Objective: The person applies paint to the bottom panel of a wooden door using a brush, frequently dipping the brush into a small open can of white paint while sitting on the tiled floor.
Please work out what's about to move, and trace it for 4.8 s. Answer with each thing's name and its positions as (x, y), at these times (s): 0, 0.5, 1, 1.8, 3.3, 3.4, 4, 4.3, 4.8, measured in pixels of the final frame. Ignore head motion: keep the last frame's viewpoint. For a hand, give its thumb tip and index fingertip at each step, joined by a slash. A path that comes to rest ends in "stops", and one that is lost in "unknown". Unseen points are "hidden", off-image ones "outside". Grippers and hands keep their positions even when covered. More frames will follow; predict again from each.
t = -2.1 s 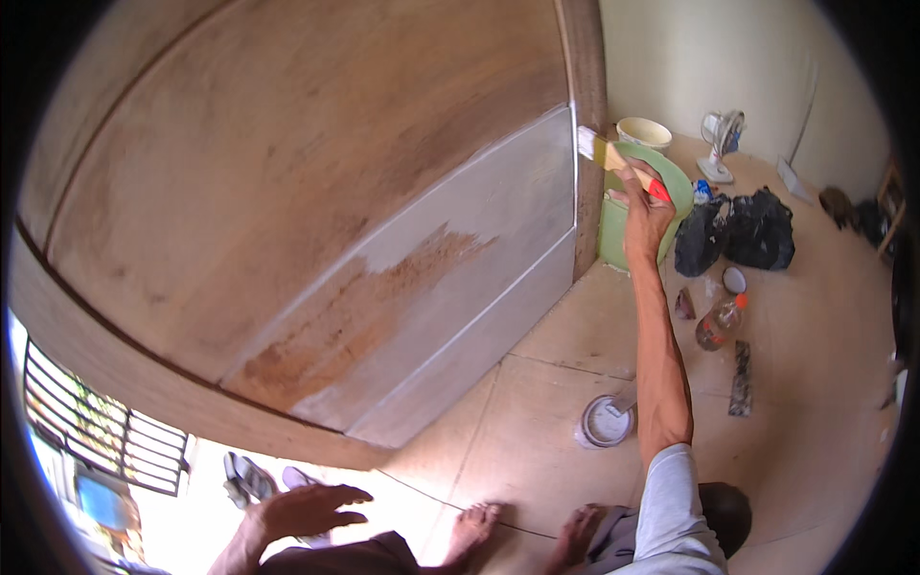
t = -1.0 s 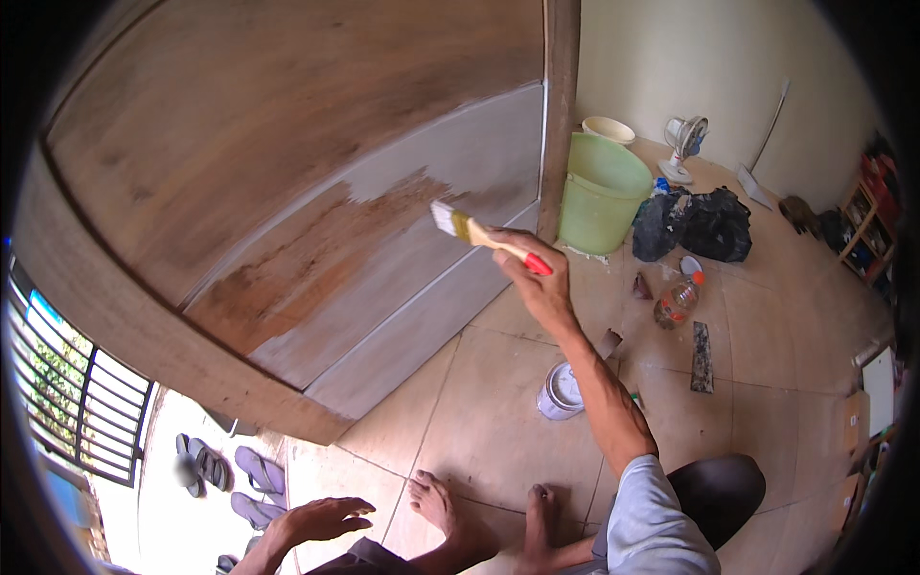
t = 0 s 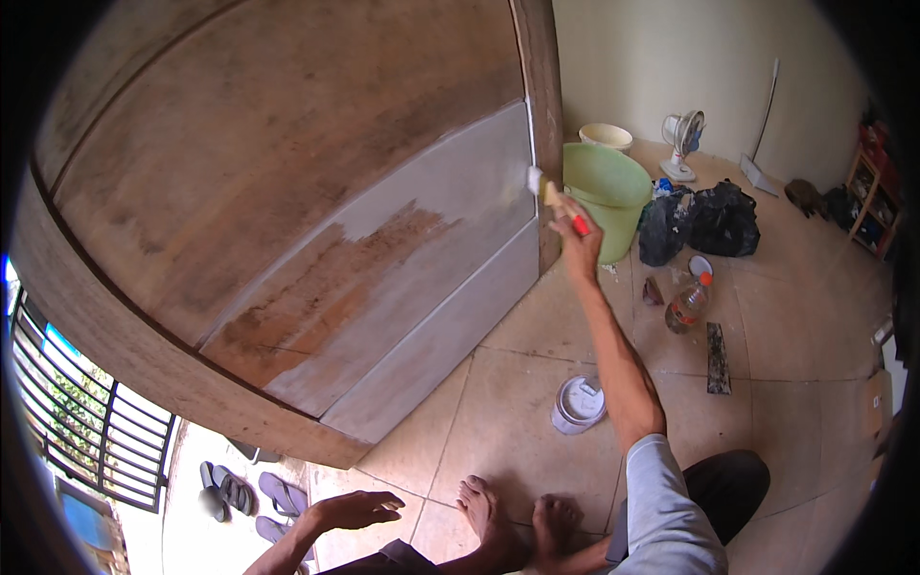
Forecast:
paintbrush with red-tipped wooden handle: (556, 200) (544, 210) (547, 184) (530, 178) (544, 215) (539, 212) (548, 188) (450, 263) (536, 155)
left hand: (400, 516)/(404, 505) (396, 515)/(400, 503) (393, 515)/(396, 504) (398, 516)/(401, 505) (401, 517)/(406, 506) (402, 517)/(406, 505) (405, 517)/(408, 507) (409, 522)/(415, 510) (426, 521)/(428, 508)
right hand: (555, 213)/(558, 196) (557, 212)/(553, 205) (547, 194)/(550, 180) (531, 189)/(532, 173) (544, 226)/(546, 210) (542, 225)/(544, 210) (550, 200)/(551, 184) (465, 287)/(457, 256) (533, 162)/(534, 151)

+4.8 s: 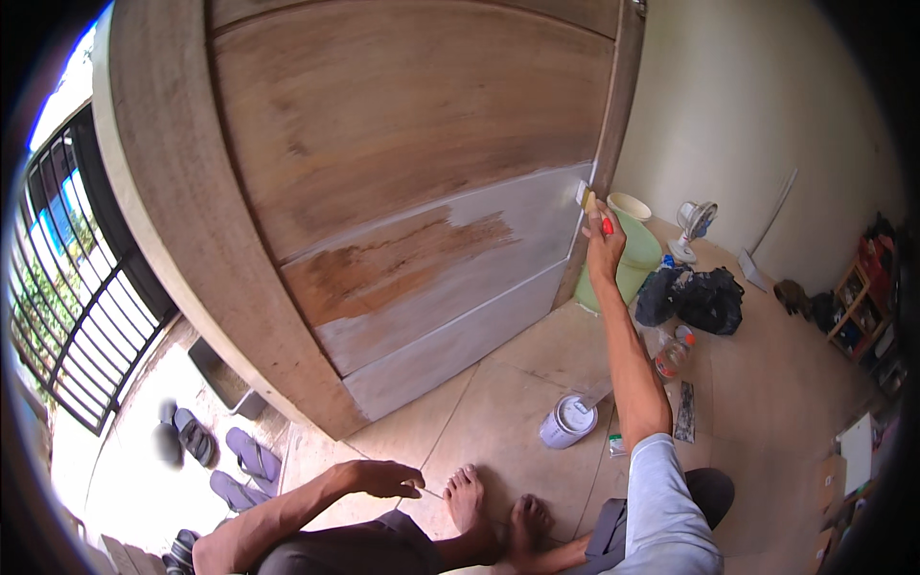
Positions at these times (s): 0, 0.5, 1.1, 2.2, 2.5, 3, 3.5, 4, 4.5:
paintbrush with red-tipped wooden handle: (594, 207) (393, 362) (410, 452) (457, 448) (487, 455) (488, 438) (460, 445) (447, 445) (437, 446)
small open can of white paint: (569, 421) (569, 421) (569, 421) (569, 421) (569, 421) (569, 421) (568, 420) (550, 423) (539, 425)
flat stirring stick: (597, 394) (597, 394) (597, 394) (597, 394) (597, 394) (597, 394) (597, 392) (588, 405) (576, 412)
left hand: (423, 497)/(421, 488) (432, 492)/(437, 477) (422, 449)/(443, 465) (459, 466)/(444, 478) (492, 472)/(489, 483) (499, 454)/(494, 452) (470, 454)/(466, 448) (457, 454)/(453, 448) (447, 454)/(445, 453)
right hand: (591, 212)/(592, 204) (422, 375)/(409, 354) (427, 500)/(429, 450) (521, 527)/(537, 510) (505, 519)/(511, 515) (603, 449)/(603, 448) (593, 407)/(579, 413) (571, 429)/(565, 421) (569, 436)/(578, 428)

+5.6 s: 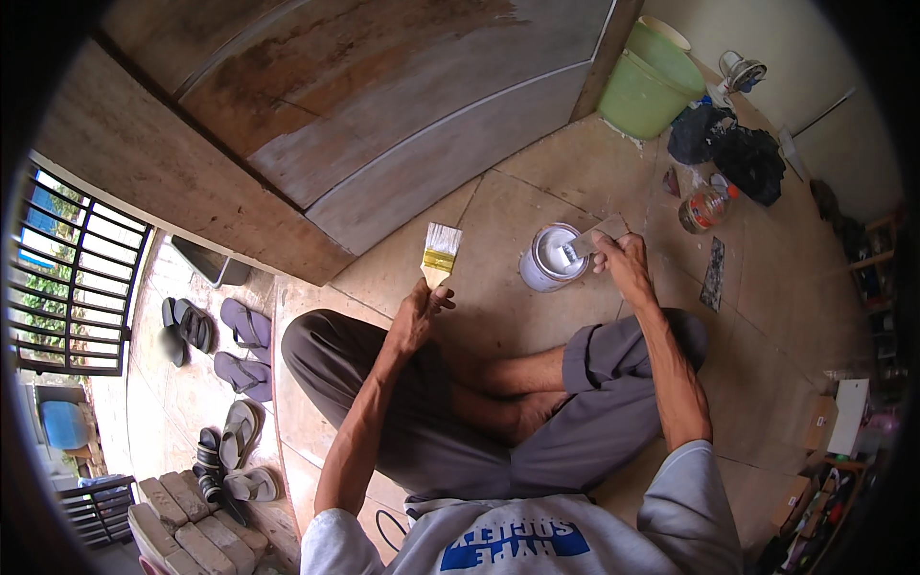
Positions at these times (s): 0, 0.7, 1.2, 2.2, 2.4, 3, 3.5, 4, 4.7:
flat stirring stick: (594, 237) (569, 235) (571, 234) (572, 229) (571, 220) (570, 231) (564, 230) (575, 228) (549, 238)
right hand: (593, 235)/(596, 253) (579, 246)/(583, 236) (582, 245)/(588, 250) (621, 211)/(622, 228) (595, 230)/(601, 233) (609, 216)/(609, 234) (578, 243)/(584, 235) (616, 214)/(619, 231) (575, 250)/(585, 246)

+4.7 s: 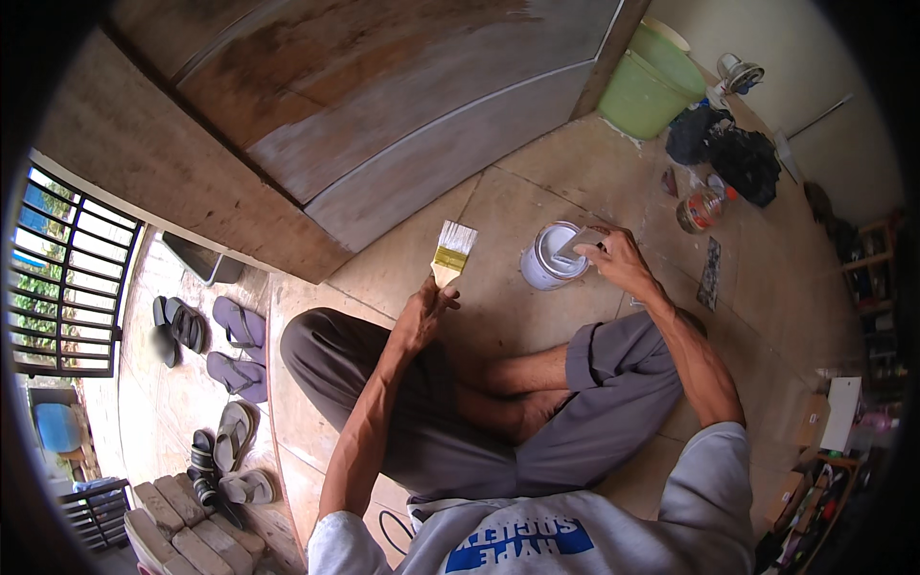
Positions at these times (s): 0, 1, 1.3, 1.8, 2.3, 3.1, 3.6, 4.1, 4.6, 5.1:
flat stirring stick: (581, 240) (585, 229) (584, 236) (584, 249) (584, 234) (584, 233) (587, 232) (588, 231) (589, 230) (595, 228)
right hand: (580, 249)/(589, 245) (584, 235)/(595, 237) (583, 245)/(585, 233) (586, 256)/(591, 248) (589, 240)/(587, 230) (584, 237)/(593, 232) (587, 238)/(597, 238) (586, 232)/(606, 247) (588, 234)/(604, 252) (595, 232)/(605, 254)

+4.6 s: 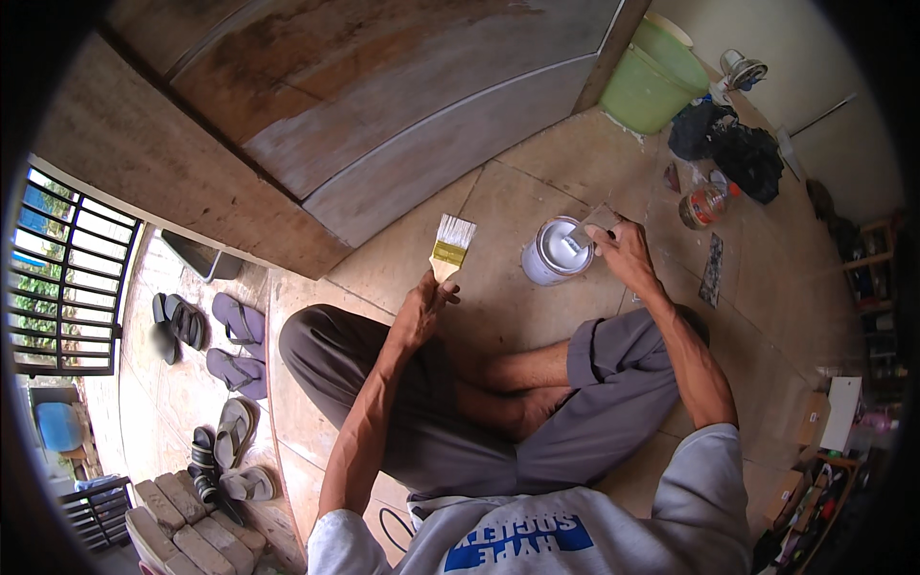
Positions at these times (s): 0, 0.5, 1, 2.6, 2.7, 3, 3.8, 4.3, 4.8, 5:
paintbrush with red-tipped wooden handle: (443, 269) (443, 268) (444, 268) (439, 268) (439, 267) (484, 296) (648, 279) (592, 231) (588, 232) (600, 226)
left hand: (452, 280)/(451, 273) (452, 280)/(451, 274) (454, 280)/(452, 278) (451, 281)/(452, 276) (450, 281)/(452, 280) (489, 314)/(520, 314) (539, 388)/(544, 371) (522, 383)/(520, 372) stops
right hand: (589, 229)/(605, 247) (596, 227)/(606, 250) (591, 227)/(603, 249) (601, 224)/(605, 239) (611, 222)/(614, 233) (565, 359)/(567, 326) (661, 285)/(660, 277) (590, 226)/(593, 223) (587, 228)/(590, 225) (599, 224)/(600, 222)

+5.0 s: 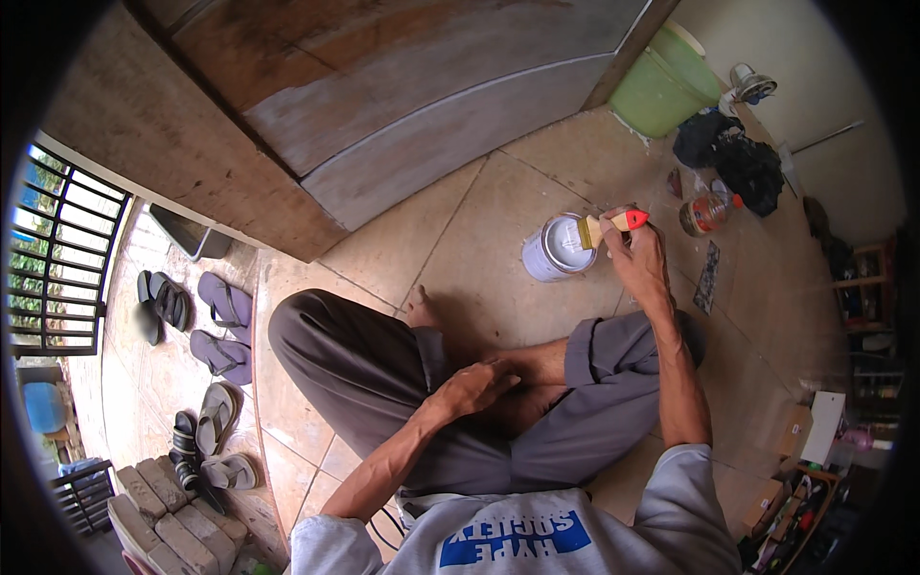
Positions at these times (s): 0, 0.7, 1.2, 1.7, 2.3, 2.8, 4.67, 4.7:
paintbrush with red-tipped wooden handle: (608, 226) (627, 221) (637, 225) (617, 262) (609, 267) (430, 119) (286, 19) (295, 18)
left hand: (517, 380)/(512, 369) (515, 379)/(510, 371) (513, 379)/(510, 368) (511, 378)/(509, 366) (509, 394)/(500, 384) (503, 348)/(501, 339) stops
right hand: (608, 223)/(608, 221) (629, 219)/(631, 214) (638, 224)/(637, 220) (634, 261)/(628, 259) (633, 278)/(621, 273) (466, 148)/(458, 112) (317, 33)/(304, 7) (324, 31)/(313, 4)

